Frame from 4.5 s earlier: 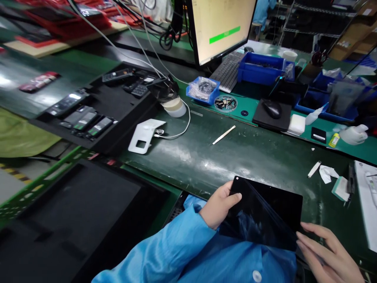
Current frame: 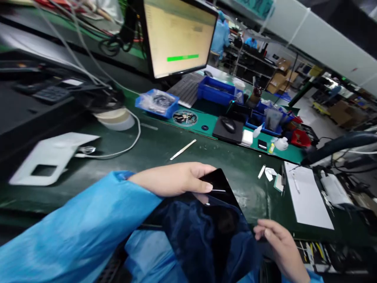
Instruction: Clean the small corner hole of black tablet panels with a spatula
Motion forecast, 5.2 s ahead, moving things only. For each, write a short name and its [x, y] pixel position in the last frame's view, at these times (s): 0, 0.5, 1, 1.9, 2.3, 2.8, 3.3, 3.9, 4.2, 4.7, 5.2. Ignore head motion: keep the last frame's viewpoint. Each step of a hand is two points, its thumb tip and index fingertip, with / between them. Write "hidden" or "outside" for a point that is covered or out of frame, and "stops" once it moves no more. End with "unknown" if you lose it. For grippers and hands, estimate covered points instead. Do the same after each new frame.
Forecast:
black tablet panel: [212, 232] [205, 267] [184, 272] [219, 269] [220, 276] [221, 276] [221, 275] [222, 273] [222, 273] [230, 281] outside
yellow lighter: [272, 147] [272, 147] [266, 151] hidden [242, 269] [241, 270] [236, 263] [236, 254] [232, 254] outside outside
left hand: [222, 192]/[228, 186] [224, 239]/[227, 229] [203, 231]/[210, 221] [216, 239]/[226, 223] [219, 245]/[232, 225] [221, 243]/[236, 220] [221, 241]/[237, 221] [220, 241]/[238, 218] [220, 243]/[237, 218] [223, 241]/[228, 228] [225, 249]/[227, 238]
right hand: [265, 229]/[258, 222] [271, 143]/[273, 142] [266, 145]/[266, 148] [231, 213]/[225, 200] [223, 226]/[224, 209] [230, 223]/[231, 213] [227, 225]/[232, 212] [228, 225]/[233, 210] [228, 222]/[229, 209] [246, 226]/[230, 213] [244, 226]/[218, 213]

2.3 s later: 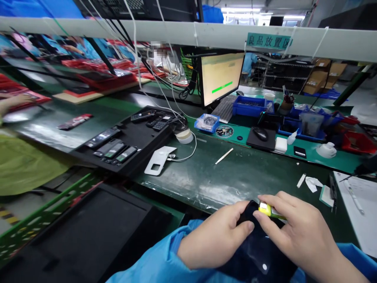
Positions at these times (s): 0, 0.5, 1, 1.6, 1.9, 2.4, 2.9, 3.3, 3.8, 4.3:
black tablet panel: [259, 252] [260, 253] [260, 253] [261, 251] [261, 252] [268, 255] [269, 258] [271, 260] [268, 257] [267, 264]
yellow lighter: [272, 211] [271, 214] [268, 213] [269, 212] [266, 211] [271, 225] [261, 225] [264, 227] [262, 229] [256, 229]
left hand: [257, 227]/[267, 216] [258, 227]/[271, 213] [258, 227]/[272, 214] [258, 227]/[273, 212] [258, 228]/[271, 212] [260, 222]/[264, 218] [262, 226]/[264, 225] [261, 225]/[262, 225] [262, 227]/[263, 227] [265, 235]/[268, 237]
right hand: [260, 213]/[260, 201] [265, 213]/[266, 206] [263, 214]/[267, 205] [264, 216]/[267, 205] [264, 214]/[264, 202] [281, 221]/[265, 205] [279, 220]/[255, 203] [286, 223]/[259, 207] [293, 226]/[263, 211] [291, 222]/[262, 208]

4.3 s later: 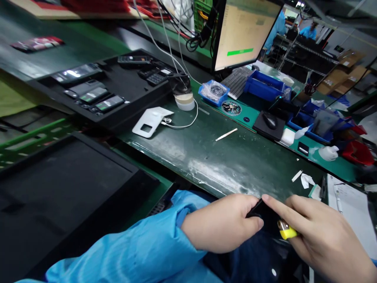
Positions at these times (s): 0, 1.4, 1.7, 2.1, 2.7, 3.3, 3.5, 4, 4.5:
black tablet panel: [265, 253] [278, 255] [278, 251] [273, 248] [272, 244] [273, 244] [274, 246] [266, 246] [262, 245]
yellow lighter: [290, 230] [304, 229] [300, 226] [292, 219] [287, 214] [290, 218] [292, 222] [293, 227] [291, 212]
left hand: [267, 225]/[269, 226] [270, 223]/[267, 219] [267, 219]/[267, 217] [263, 213]/[265, 212] [260, 208]/[263, 209] [260, 208]/[261, 211] [259, 213]/[264, 213] [258, 218]/[269, 212] [256, 220]/[267, 212]
right hand: [294, 217]/[267, 197] [290, 222]/[277, 217] [288, 223]/[275, 213] [284, 222]/[270, 207] [282, 221]/[268, 205] [283, 225]/[269, 208] [285, 231]/[271, 210] [286, 233]/[271, 215] [281, 212]/[272, 203]

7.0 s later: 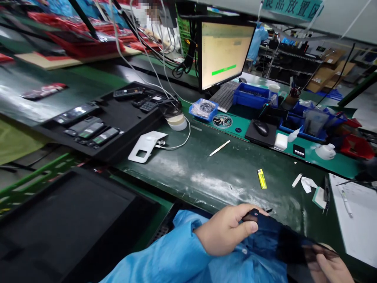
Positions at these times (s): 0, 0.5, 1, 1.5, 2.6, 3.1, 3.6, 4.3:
black tablet panel: [289, 252] [286, 254] [252, 231] [254, 240] [263, 213] [265, 211] [258, 226] [256, 255]
thin metal spatula: hidden hidden hidden [283, 212] hidden hidden [276, 203] [276, 210]
left hand: [259, 227]/[268, 215] [259, 232]/[268, 224] [263, 195]/[262, 193] [263, 206]/[262, 207] [264, 213]/[261, 214] [265, 215]/[261, 213] [263, 214]/[260, 218] [263, 211]/[261, 219]

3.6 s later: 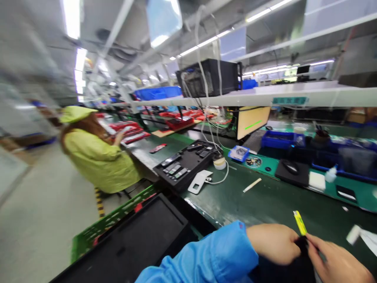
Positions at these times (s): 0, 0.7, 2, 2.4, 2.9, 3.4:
black tablet panel: [295, 269] outside outside outside outside outside
thin metal spatula: [319, 253] [315, 256] [323, 266] [326, 267] [328, 267] [337, 264]
left hand: [297, 254]/[295, 259] [296, 249]/[296, 258] [303, 257]/[303, 268] [302, 258]/[308, 270] [302, 257]/[303, 266] [300, 252]/[304, 264]
right hand: [308, 247]/[303, 239] [310, 244]/[308, 248] [320, 251]/[317, 258] [320, 253]/[319, 258] [321, 252]/[319, 257] [325, 252]/[325, 254]

